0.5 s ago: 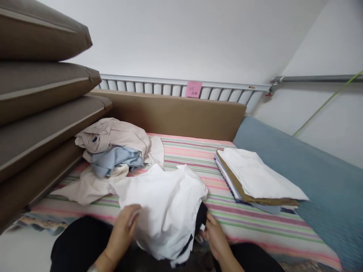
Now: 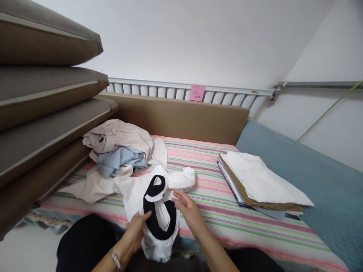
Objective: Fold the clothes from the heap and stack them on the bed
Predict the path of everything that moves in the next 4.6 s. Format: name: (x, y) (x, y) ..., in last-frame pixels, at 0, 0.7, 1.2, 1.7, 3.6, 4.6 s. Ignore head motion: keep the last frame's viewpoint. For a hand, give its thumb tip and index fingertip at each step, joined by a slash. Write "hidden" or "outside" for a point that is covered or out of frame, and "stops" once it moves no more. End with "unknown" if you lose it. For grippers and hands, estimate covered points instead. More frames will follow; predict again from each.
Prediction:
white blouse with black collar: (156, 208) (151, 207) (162, 203) (165, 206) (198, 113) (173, 196)
left hand: (155, 209)/(155, 204) (141, 213)/(141, 212) (143, 184)/(143, 184) (126, 229)/(127, 225) (141, 86)/(140, 88) (128, 213)/(130, 209)
right hand: (175, 199)/(174, 190) (160, 177)/(160, 172) (192, 192)/(191, 191) (191, 198)/(189, 197) (275, 99)/(262, 100) (218, 224)/(217, 229)

